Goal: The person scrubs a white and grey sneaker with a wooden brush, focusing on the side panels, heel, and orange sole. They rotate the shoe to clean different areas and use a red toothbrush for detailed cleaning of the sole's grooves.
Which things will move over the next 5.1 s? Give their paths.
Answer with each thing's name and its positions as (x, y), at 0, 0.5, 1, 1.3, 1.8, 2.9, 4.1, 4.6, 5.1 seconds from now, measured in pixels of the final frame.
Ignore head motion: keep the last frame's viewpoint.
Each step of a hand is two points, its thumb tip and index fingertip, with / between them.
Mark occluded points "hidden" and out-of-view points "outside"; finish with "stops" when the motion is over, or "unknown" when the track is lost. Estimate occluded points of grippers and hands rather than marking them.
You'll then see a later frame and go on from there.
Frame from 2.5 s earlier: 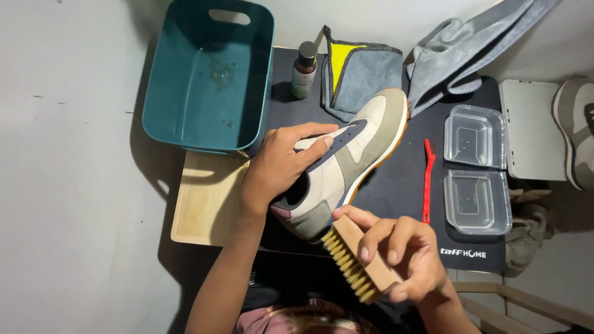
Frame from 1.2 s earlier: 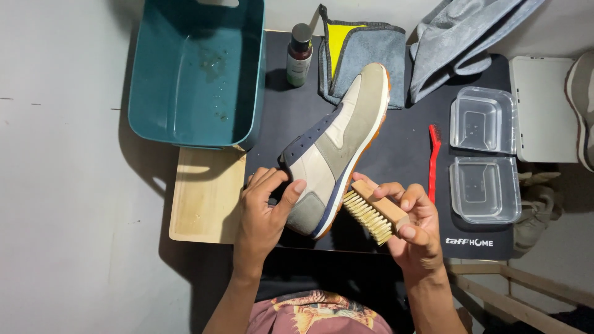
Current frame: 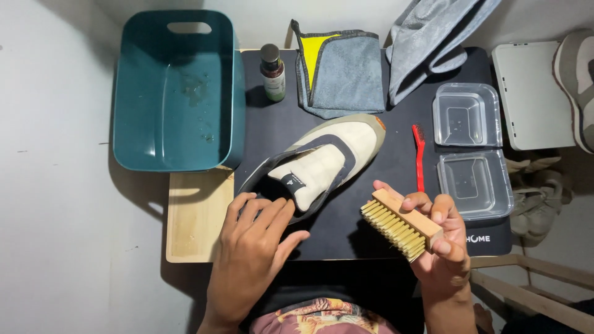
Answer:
white and grey sneaker: (317, 165) (323, 160) (321, 159) (321, 153) (334, 141) (334, 151) (366, 165) (359, 144) (350, 139)
wooden scrub brush: (401, 223) (409, 218) (415, 194) (428, 184) (432, 179) (438, 180) (472, 199) (434, 140) (394, 135)
left hand: (308, 232)/(291, 207) (303, 189)/(284, 193) (311, 191)/(276, 171) (312, 181)/(292, 155) (271, 118)/(313, 122) (362, 186)/(356, 164) (338, 180)/(326, 183) (324, 135)/(339, 134) (360, 141)/(354, 135)
right hand: (436, 244)/(436, 226) (445, 237)/(444, 221) (451, 211)/(451, 194) (464, 203)/(466, 185) (469, 196)/(470, 180) (477, 199)/(479, 183) (521, 225)/(520, 210) (440, 157)/(457, 129) (376, 146)/(393, 127)

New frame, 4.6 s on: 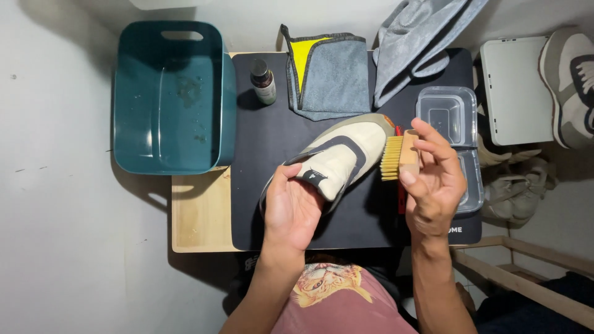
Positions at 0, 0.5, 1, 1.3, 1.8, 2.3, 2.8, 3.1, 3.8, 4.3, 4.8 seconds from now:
white and grey sneaker: (334, 161) (327, 156) (330, 155) (330, 157) (312, 148) (310, 146) (308, 152) (305, 153) (299, 154) (296, 152) (308, 154)
wooden scrub brush: (401, 157) (367, 152) (383, 168) (393, 160) (343, 208) (330, 169) (351, 143) (315, 192) (306, 192) (331, 152) (373, 157)
left hand: (303, 154)/(317, 152) (335, 159)/(331, 151) (309, 167)/(318, 158) (317, 194)/(317, 186) (295, 196)/(299, 160) (296, 176)/(319, 156) (295, 176)/(318, 170) (289, 172)/(313, 163) (275, 163)/(305, 144) (284, 163)/(303, 148) (259, 169)/(281, 153)
right hand: (404, 173)/(421, 147) (351, 161)/(365, 144) (401, 183)/(401, 163) (363, 188)/(383, 180) (351, 246)/(357, 228) (311, 201)/(321, 193) (322, 163)/(331, 159) (300, 229)/(309, 219) (286, 231)/(294, 221) (306, 172)/(317, 160) (375, 185)/(391, 171)

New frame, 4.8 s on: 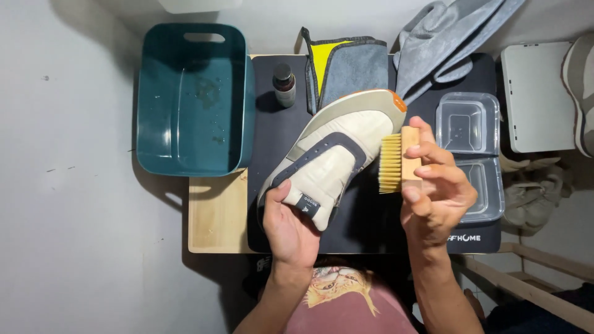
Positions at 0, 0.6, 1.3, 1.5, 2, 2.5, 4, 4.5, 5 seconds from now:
white and grey sneaker: (332, 156) (336, 147) (349, 177) (353, 176) (344, 170) (316, 160) (351, 152) (344, 158) (346, 160)
wooden scrub brush: (402, 161) (354, 225) (438, 151) (434, 145) (416, 137) (426, 123) (339, 219) (374, 155) (374, 193)
left hand: (283, 171)/(304, 155) (283, 178)/(310, 154) (309, 151)/(326, 156) (318, 153)/(327, 155) (342, 218)/(332, 176) (282, 176)/(267, 166) (313, 179)/(305, 204) (307, 176)/(301, 204) (309, 178)/(301, 202)
right hand: (404, 190)/(421, 176) (375, 262)/(378, 245) (455, 160)/(466, 147) (447, 152)/(457, 141) (418, 142)/(435, 127) (451, 126)/(447, 103) (323, 247)/(328, 237) (349, 174)/(361, 164) (377, 221)/(388, 202)

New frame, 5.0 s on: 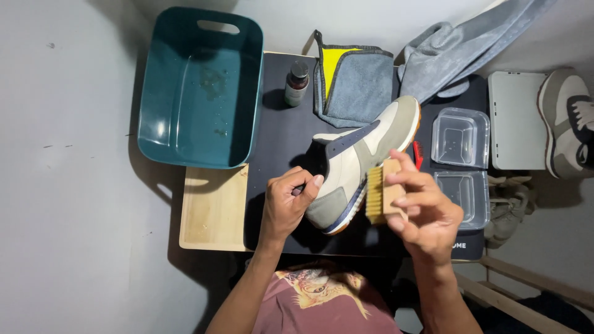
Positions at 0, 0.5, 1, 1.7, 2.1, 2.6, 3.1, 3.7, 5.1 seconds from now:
white and grey sneaker: (358, 160) (362, 153) (360, 150) (345, 163) (361, 160) (359, 161) (371, 147) (370, 144) (362, 152)
wooden scrub brush: (385, 193) (334, 211) (349, 176) (393, 149) (386, 138) (381, 130) (356, 167) (340, 171) (378, 160)
left hand: (321, 175)/(309, 199) (317, 178)/(307, 204) (317, 181)/(307, 206) (323, 212)/(306, 188) (347, 198)/(343, 167) (340, 197)/(337, 168) (340, 193)/(339, 166) (334, 184)/(337, 161) (331, 188)/(331, 163)
right hand: (387, 221)/(399, 203) (317, 244)/(328, 233) (323, 197)/(332, 188) (391, 162)/(405, 139) (360, 154)/(374, 141) (372, 153)/(383, 134) (364, 194)/(366, 172) (339, 201)/(343, 181) (382, 176)/(388, 162)

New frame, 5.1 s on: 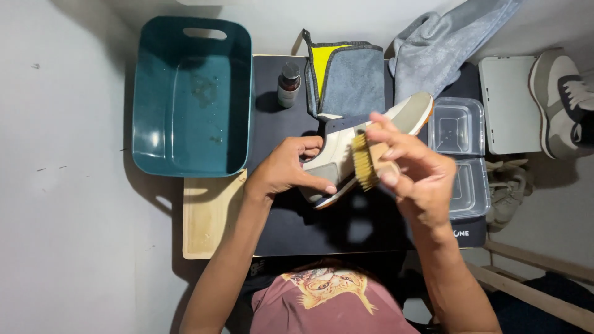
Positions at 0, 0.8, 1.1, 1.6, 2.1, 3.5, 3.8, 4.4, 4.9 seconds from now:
white and grey sneaker: (357, 148) (367, 147) (367, 151) (362, 144) (368, 152) (367, 147) (359, 157) (368, 149) (365, 158)
wooden scrub brush: (373, 158) (356, 189) (434, 144) (377, 162) (390, 182) (344, 200) (420, 143) (327, 210) (481, 196)
left hand: (329, 187)/(327, 162) (340, 188)/(340, 159) (338, 190)/(304, 161) (338, 170)/(343, 144) (341, 178)/(335, 168) (332, 143)/(329, 157) (327, 141)/(335, 149) (330, 133)/(311, 149) (322, 133)/(314, 160)
right hand: (378, 173)/(383, 158) (338, 220)/(347, 209) (429, 163)/(443, 148) (351, 175)/(353, 177) (392, 195)/(400, 180) (317, 221)/(323, 214) (402, 159)/(417, 146) (306, 239)/(311, 232) (550, 205)/(492, 173)

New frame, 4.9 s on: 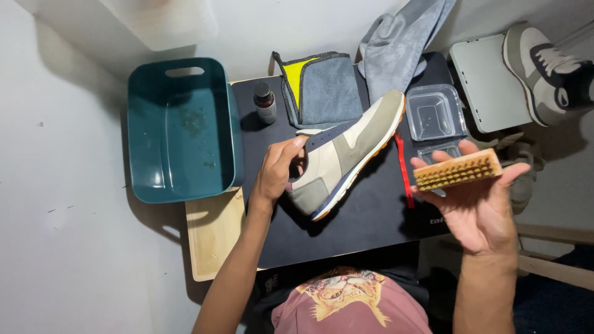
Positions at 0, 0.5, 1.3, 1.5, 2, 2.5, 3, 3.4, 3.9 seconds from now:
wooden scrub brush: (457, 171) (492, 173) (454, 172) (449, 173) (450, 171) (497, 163) (471, 165) (470, 169) (465, 173)
left hand: (299, 139)/(298, 166) (300, 139)/(293, 160) (301, 136)/(319, 153) (299, 137)/(317, 153) (297, 136)/(315, 150) (293, 133)/(314, 147) (290, 133)/(307, 151) (291, 135)/(312, 152) (325, 179)/(285, 169)
right hand: (520, 166)/(462, 147) (492, 186)/(511, 149) (452, 181)/(464, 161) (446, 180)/(458, 162) (446, 180)/(456, 161) (504, 172)/(519, 152) (474, 169)/(489, 154) (466, 174)/(483, 157) (468, 179)/(479, 161)

